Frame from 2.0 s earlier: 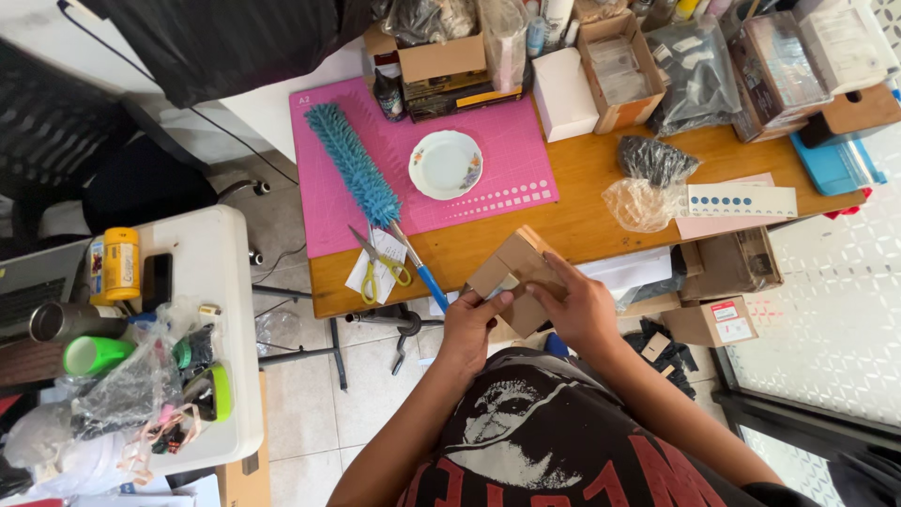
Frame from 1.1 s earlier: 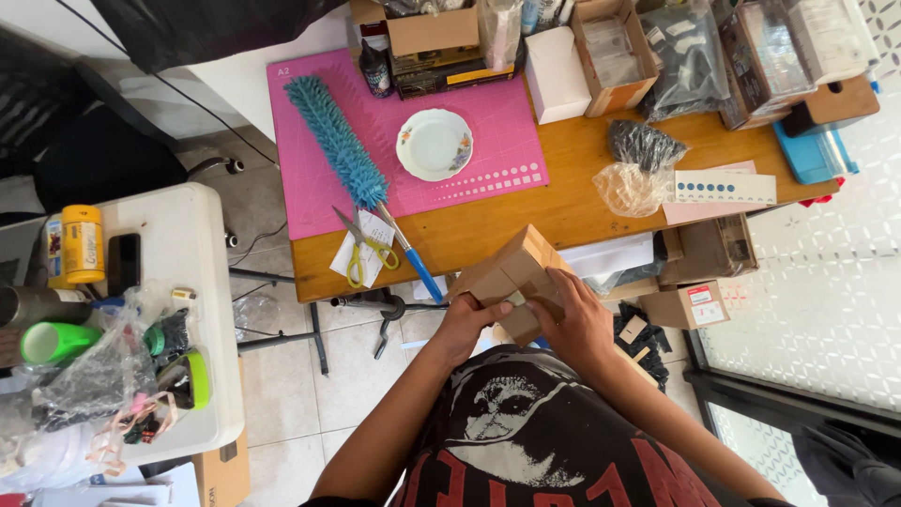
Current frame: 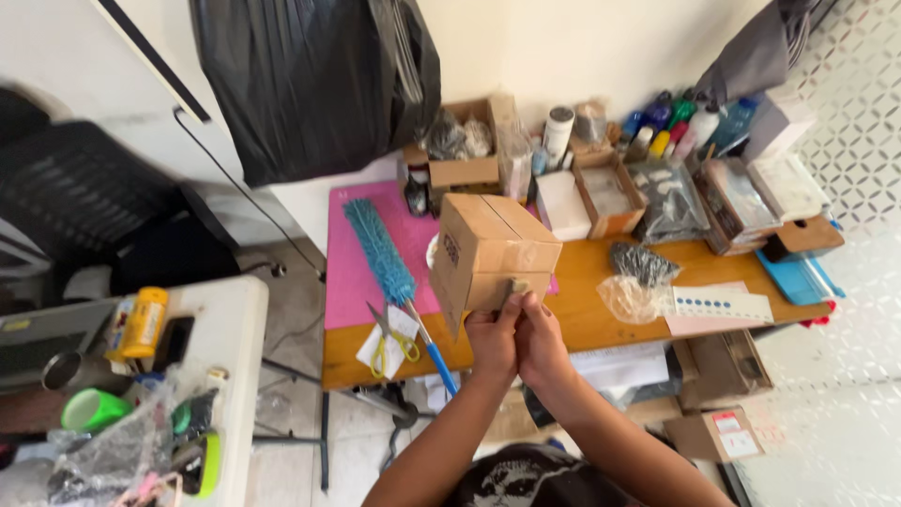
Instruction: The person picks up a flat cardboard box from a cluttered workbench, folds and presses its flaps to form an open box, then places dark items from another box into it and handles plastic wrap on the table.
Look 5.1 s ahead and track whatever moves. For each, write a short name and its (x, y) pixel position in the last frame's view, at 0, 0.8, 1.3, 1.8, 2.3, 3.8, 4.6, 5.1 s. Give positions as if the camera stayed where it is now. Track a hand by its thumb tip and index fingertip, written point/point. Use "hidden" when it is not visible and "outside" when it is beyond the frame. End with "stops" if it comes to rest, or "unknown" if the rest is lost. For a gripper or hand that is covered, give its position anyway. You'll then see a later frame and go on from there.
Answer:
small brown cardboard box: (491, 261) (471, 239) (474, 261) (625, 248) (632, 308) (520, 305) (506, 317) (497, 305)
small metal stapler: (517, 290) (508, 313) (536, 334) (543, 387) hidden (450, 346) (381, 324) (408, 328)
left hand: (515, 300)/(515, 291) (526, 319)/(517, 297) (541, 344)/(536, 319) (529, 415)/(529, 361) (556, 417)/(561, 393) (461, 324)/(459, 314) (407, 308)/(407, 306) (468, 360)/(467, 345)
right hand: (533, 293)/(507, 285) (541, 316)/(566, 245) (593, 320)/(589, 248) (595, 283)/(555, 279) (586, 322)/(558, 284) (574, 357)/(588, 296) (560, 340)/(560, 288) (549, 352)/(544, 300)

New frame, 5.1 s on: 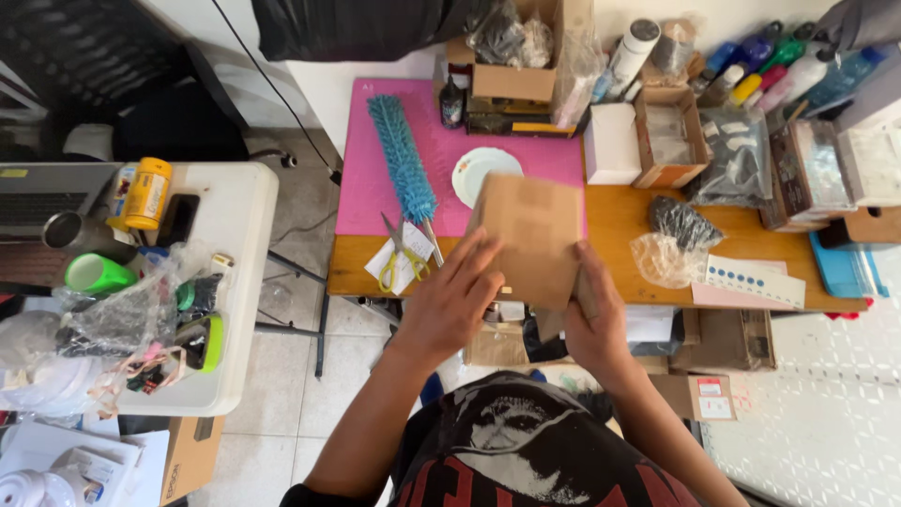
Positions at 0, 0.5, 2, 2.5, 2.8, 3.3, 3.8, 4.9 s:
small brown cardboard box: (528, 242) (507, 262) (504, 304) (509, 299) (510, 294) (507, 302) (513, 279) (503, 272)
small metal stapler: (422, 248) (445, 256) hidden hidden hidden (486, 323) (503, 308) (472, 261)
left hand: (484, 295)/(489, 280) (484, 263)/(476, 244) (499, 298)/(497, 298) (511, 281)/(512, 275) (521, 275)/(518, 266) (483, 342)/(488, 337) (518, 316)/(506, 319) (512, 261)/(488, 261)
right hand: (572, 301)/(581, 246) (560, 311)/(547, 272) (523, 295)/(538, 279) (515, 274)/(538, 259) (517, 275)/(524, 261) (522, 272)/(531, 263) (552, 226)/(559, 215) (524, 299)/(534, 268)

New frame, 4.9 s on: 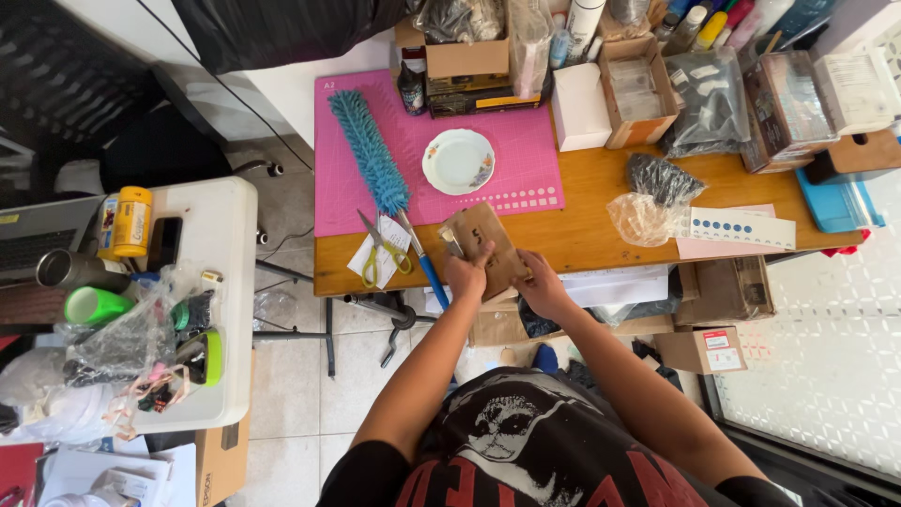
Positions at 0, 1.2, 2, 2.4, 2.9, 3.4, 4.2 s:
small brown cardboard box: (484, 251) (490, 207) (477, 166) (467, 158) (547, 198) (543, 228) (531, 193)
small metal stapler: (452, 244) (483, 231) (483, 189) (465, 170) (438, 286) (492, 304) (497, 209)
left hand: (491, 238)/(469, 242) (488, 239)/(488, 231) (486, 187)/(471, 174) (463, 173)/(460, 164) (435, 268)/(444, 266) (487, 319)/(500, 292) (498, 206)/(497, 186)
right hand: (507, 275)/(514, 243) (517, 245)/(514, 236) (496, 190)/(484, 170) (481, 162)/(466, 155) (550, 175)/(551, 171) (553, 245)/(554, 222) (526, 209)/(520, 194)

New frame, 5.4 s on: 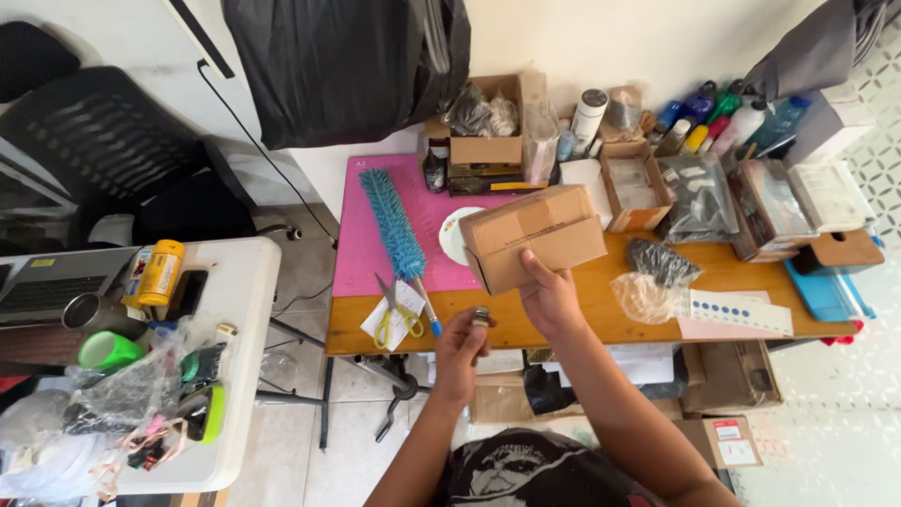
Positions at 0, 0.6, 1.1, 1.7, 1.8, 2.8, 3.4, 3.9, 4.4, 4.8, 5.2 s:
small brown cardboard box: (532, 237) (545, 285) (530, 305) (513, 295) (487, 296) (550, 363) (502, 301) (607, 307) (486, 248) (479, 269) (466, 292)
small metal stapler: (480, 318) (449, 323) (491, 367) hidden hidden hidden (544, 365) (541, 352) (536, 337) (549, 357) (538, 359)
left hand: (481, 329)/(482, 310) (455, 340)/(458, 296) (487, 380)/(479, 360) (506, 376)/(499, 360) (499, 350)/(499, 341) (527, 402)/(534, 392) (557, 375)/(554, 354) (549, 356)/(565, 321) (556, 348)/(545, 306) (559, 382)/(558, 335) (523, 342)/(514, 302)
right hand: (528, 257)/(528, 240) (523, 329)/(520, 315) (530, 359)/(533, 364) (505, 334)/(499, 316) (516, 319)/(535, 287) (572, 371)/(610, 359) (576, 362)/(558, 343) (569, 333)/(543, 314) (577, 339)/(561, 298) (586, 386)/(559, 328) (572, 338)/(560, 317)

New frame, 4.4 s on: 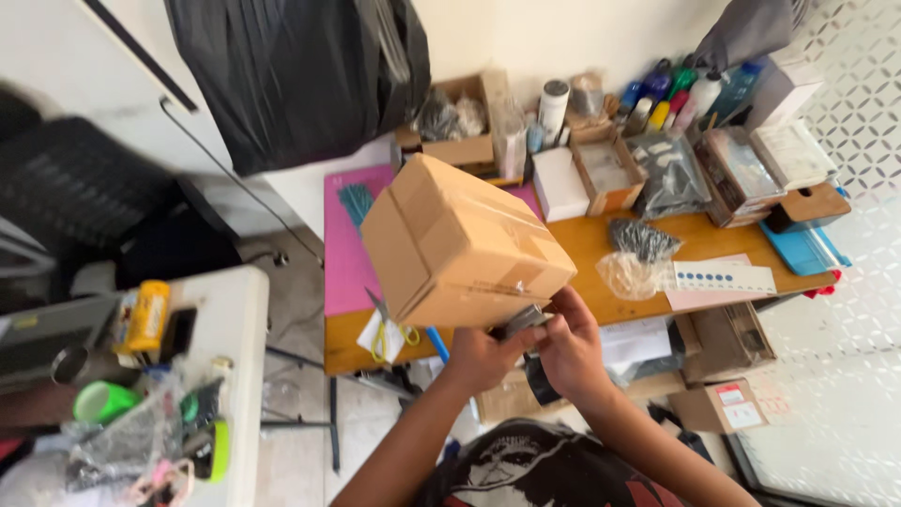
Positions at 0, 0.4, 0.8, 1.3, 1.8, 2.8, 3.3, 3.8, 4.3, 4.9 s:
small brown cardboard box: (462, 244) (456, 263) (447, 288) (492, 254) (521, 262) (495, 295) (519, 306) (517, 313) (472, 267) (484, 237)
small metal stapler: (521, 323) (539, 338) (527, 342) (514, 346) (374, 347) (428, 323) (476, 331) (481, 328) (489, 341) (480, 326)
left hand: (541, 331)/(526, 292) (547, 362)/(541, 317) (508, 329)/(494, 291) (518, 362)/(518, 325) (394, 383)/(404, 327) (434, 320)/(447, 297) (483, 329)/(479, 306) (488, 318)/(484, 297) (523, 334)/(520, 304) (502, 315)/(492, 286)
right hand: (560, 320)/(541, 283) (572, 362)/(540, 310) (555, 319)/(541, 300) (578, 306)/(545, 256) (547, 307)/(479, 323) (542, 341)/(564, 271) (565, 331)/(581, 277) (559, 331)/(584, 291) (510, 362)/(491, 260) (508, 310)/(542, 219)

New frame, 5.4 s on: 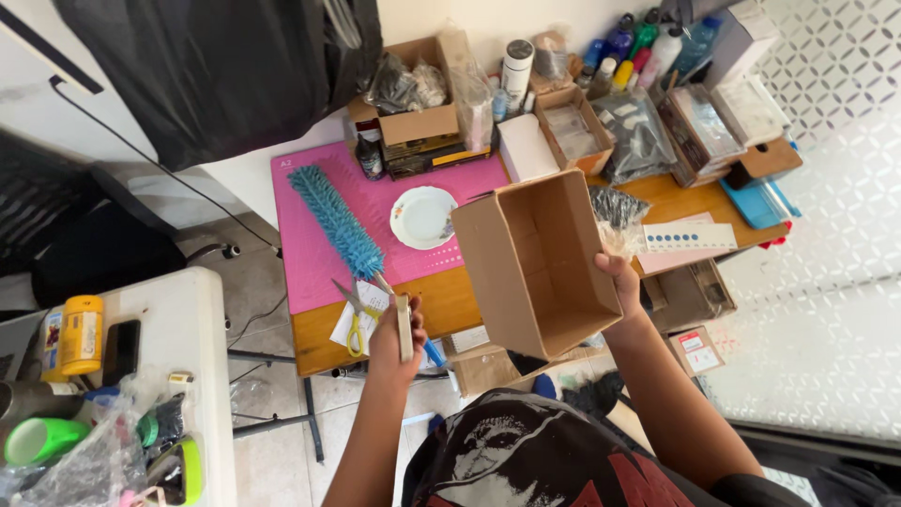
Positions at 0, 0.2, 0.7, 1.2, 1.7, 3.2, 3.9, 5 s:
small brown cardboard box: (538, 265) (553, 270) (571, 267) (502, 283) (515, 265) (515, 265) (515, 265) (484, 193)
small metal stapler: (404, 327) (435, 308) (443, 288) stops
clear plastic bag for dark small parts: (619, 221) (619, 221) (619, 221) (609, 223) (565, 235) (522, 252) (524, 253) (659, 258)
left hand: (390, 301)/(406, 300) (445, 293)/(433, 289) (485, 282)/(468, 271) (491, 286)/(451, 271) (479, 269)/(498, 248) (501, 249)/(493, 242) (519, 255)/(514, 236) (475, 218)/(462, 206)
right hand: (604, 259)/(564, 237) (623, 266)/(581, 239) (609, 271)/(608, 238) (606, 258)/(594, 231) (611, 184)/(604, 175) (567, 263)/(558, 254) (523, 247)/(512, 235) (670, 260)/(643, 251)

